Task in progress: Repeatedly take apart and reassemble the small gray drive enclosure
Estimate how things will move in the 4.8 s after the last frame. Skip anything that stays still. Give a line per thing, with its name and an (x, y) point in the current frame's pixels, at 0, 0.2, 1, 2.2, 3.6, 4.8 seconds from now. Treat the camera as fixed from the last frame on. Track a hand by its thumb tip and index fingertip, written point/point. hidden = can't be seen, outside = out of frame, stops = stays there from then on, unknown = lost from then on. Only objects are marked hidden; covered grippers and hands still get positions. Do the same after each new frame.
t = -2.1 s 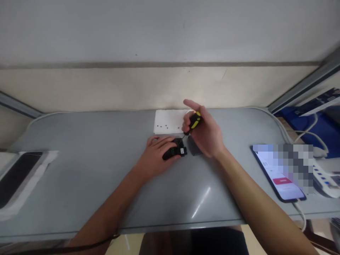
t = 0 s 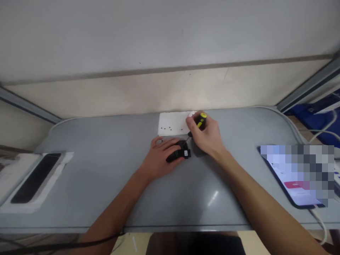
black and yellow screwdriver: (199, 123) (199, 119) (196, 122) (189, 126) (169, 124) (166, 121)
left hand: (182, 156)/(181, 150) (183, 157)/(182, 151) (168, 142)/(170, 141) (163, 142)/(168, 142) (165, 146)/(169, 143) (165, 146)/(168, 143)
right hand: (186, 116)/(192, 125) (202, 107)/(199, 117) (200, 108)/(195, 121) (189, 118)/(189, 122) (163, 115)/(168, 121) (162, 107)/(162, 115)

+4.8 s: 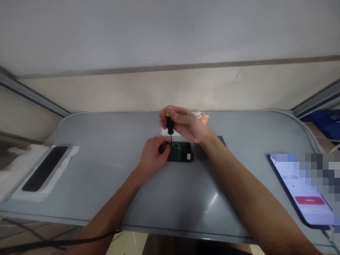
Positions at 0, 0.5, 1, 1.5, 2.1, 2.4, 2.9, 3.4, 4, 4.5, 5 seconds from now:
black and yellow screwdriver: (169, 124) (174, 120) (174, 118) (175, 118) (175, 124) (177, 118) (175, 125) (183, 129) (222, 153) (208, 155) (194, 160)
gray enclosure cover: (206, 149) (206, 149) (206, 149) (206, 149) (206, 149) (206, 149) (206, 149) (206, 149) (207, 150) (193, 153) (178, 153)
left hand: (167, 146)/(171, 144) (168, 146)/(171, 144) (167, 147)/(171, 145) (168, 147)/(171, 144) (168, 146)/(171, 144) (168, 146)/(171, 144) (168, 146)/(172, 144) (167, 145)/(171, 143) (169, 155)/(163, 126) (169, 159)/(167, 131) (172, 163)/(170, 134)
right hand: (167, 109)/(167, 117) (171, 99)/(167, 115) (174, 93)/(165, 112) (162, 103)/(171, 116) (160, 111)/(172, 116) (163, 100)/(174, 114) (160, 112)/(174, 117) (181, 114)/(178, 117) (219, 160)/(206, 142) (200, 162)/(191, 147) (186, 165)/(180, 150)

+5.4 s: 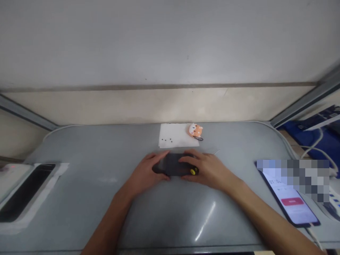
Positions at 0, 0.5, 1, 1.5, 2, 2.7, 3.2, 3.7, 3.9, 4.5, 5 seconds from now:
black and yellow screwdriver: (194, 171) (198, 171) (195, 172) (219, 136) (200, 144) (198, 145) (206, 143) (201, 149) (201, 149) (201, 142) (194, 144)
gray drive enclosure body with circuit board: (172, 164) (174, 165) (177, 167) (183, 167) (181, 159) (175, 156) (178, 157) (178, 157) (178, 158) (178, 158) (175, 159)
gray enclosure cover: (175, 164) (177, 166) (180, 168) (184, 167) (181, 159) (176, 156) (178, 154) (178, 154) (177, 155) stops
left hand: (166, 176)/(168, 152) (170, 178)/(170, 153) (170, 178)/(172, 153) (173, 179)/(174, 159) (168, 161)/(170, 155) (161, 155)/(163, 155) (167, 162)/(168, 153) (165, 161)/(166, 154) (165, 161)/(166, 156) (164, 161)/(167, 160) (161, 159)/(164, 160)
right hand: (184, 175)/(180, 161) (188, 179)/(185, 163) (187, 181)/(183, 163) (235, 121)/(214, 128) (199, 137)/(195, 142) (195, 140)/(192, 143) (210, 132)/(203, 141) (203, 139)/(197, 148) (203, 139)/(197, 149) (202, 136)/(196, 141) (193, 142)/(189, 141)

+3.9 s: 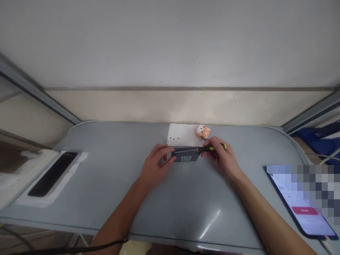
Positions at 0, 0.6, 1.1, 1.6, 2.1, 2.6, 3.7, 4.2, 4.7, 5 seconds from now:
black and yellow screwdriver: (208, 148) (208, 142) (202, 144) (225, 142) (221, 145) (222, 145) (211, 138) (198, 147) (210, 141) (214, 141)
gray drive enclosure body with circuit board: (185, 154) (185, 155) (183, 156) (184, 156) (187, 156) (187, 156) (186, 155) (187, 156) (182, 156) (184, 162)
left hand: (173, 157)/(175, 152) (173, 156)/(175, 156) (170, 155)/(172, 155) (176, 158)/(180, 158) (186, 156)/(189, 158) (187, 156)/(191, 156) (186, 158)/(193, 157) (180, 162)/(192, 157) (171, 153)/(173, 150) (174, 153)/(177, 150)
right hand: (211, 138)/(204, 147) (210, 135)/(204, 141) (201, 141)/(197, 141) (228, 133)/(225, 139) (223, 136)/(221, 142) (223, 136)/(221, 142) (215, 134)/(210, 139) (196, 151)/(192, 145) (216, 133)/(208, 140) (220, 133)/(213, 139)

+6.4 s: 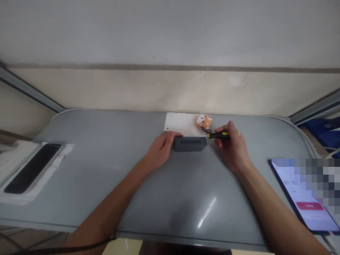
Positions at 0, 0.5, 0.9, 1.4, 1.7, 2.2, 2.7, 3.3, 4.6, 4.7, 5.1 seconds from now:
black and yellow screwdriver: (218, 135) (215, 137) (215, 137) (215, 137) (217, 137) (215, 137) (215, 138) (207, 133) (216, 130) (221, 131) (225, 136)
gray drive enclosure body with circuit board: (190, 144) (190, 144) (189, 144) (189, 145) (190, 145) (191, 145) (190, 145) (187, 146) (180, 147) stops
gray enclosure cover: (190, 144) (190, 144) (189, 144) (189, 145) (190, 145) (191, 145) (190, 145) (187, 146) (180, 147) stops
left hand: (175, 133)/(182, 138) (172, 145)/(179, 140) (170, 145)/(179, 140) (170, 145)/(178, 140) (173, 147)/(181, 140) (168, 143)/(177, 138) (169, 144)/(178, 137) (169, 145)/(177, 142) (175, 145)/(180, 141) (175, 144)/(180, 141) (183, 147)/(187, 137)
right hand: (230, 120)/(216, 132) (221, 124)/(211, 134) (222, 125)/(212, 135) (223, 125)/(214, 135) (225, 125)/(214, 134) (220, 126)/(212, 136) (220, 127)/(212, 136) (209, 128)/(203, 132) (223, 123)/(217, 130) (231, 121)/(224, 129) (230, 126)/(228, 132)

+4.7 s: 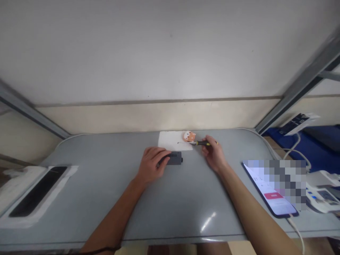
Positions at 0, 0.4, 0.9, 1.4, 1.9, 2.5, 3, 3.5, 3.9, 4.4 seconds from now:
black and yellow screwdriver: (202, 143) (206, 147) (204, 147) (203, 147) (207, 147) (206, 147) (203, 149) (204, 148) (212, 148) (201, 166)
gray drive enclosure body with circuit board: (172, 159) (173, 158) (173, 158) (174, 159) (174, 159) (171, 158) (173, 159) (172, 160) (179, 165) (177, 164)
gray enclosure cover: (172, 159) (173, 158) (173, 158) (174, 159) (174, 159) (171, 158) (173, 159) (172, 160) (179, 165) (177, 164)
left hand: (167, 157)/(171, 153) (173, 158)/(176, 150) (173, 159)/(177, 149) (173, 159)/(179, 152) (170, 161)/(176, 154) (164, 151)/(171, 154) (172, 164)/(173, 153) (172, 165)/(172, 155) (175, 162)/(175, 155) (170, 157)/(173, 156)
right hand: (206, 135)/(205, 141) (207, 138)/(208, 143) (204, 140)/(206, 144) (205, 140)/(205, 144) (208, 139)/(209, 143) (208, 139)/(210, 144) (206, 140)/(207, 146) (207, 138)/(207, 145) (216, 136)/(214, 145) (194, 157)/(201, 170)

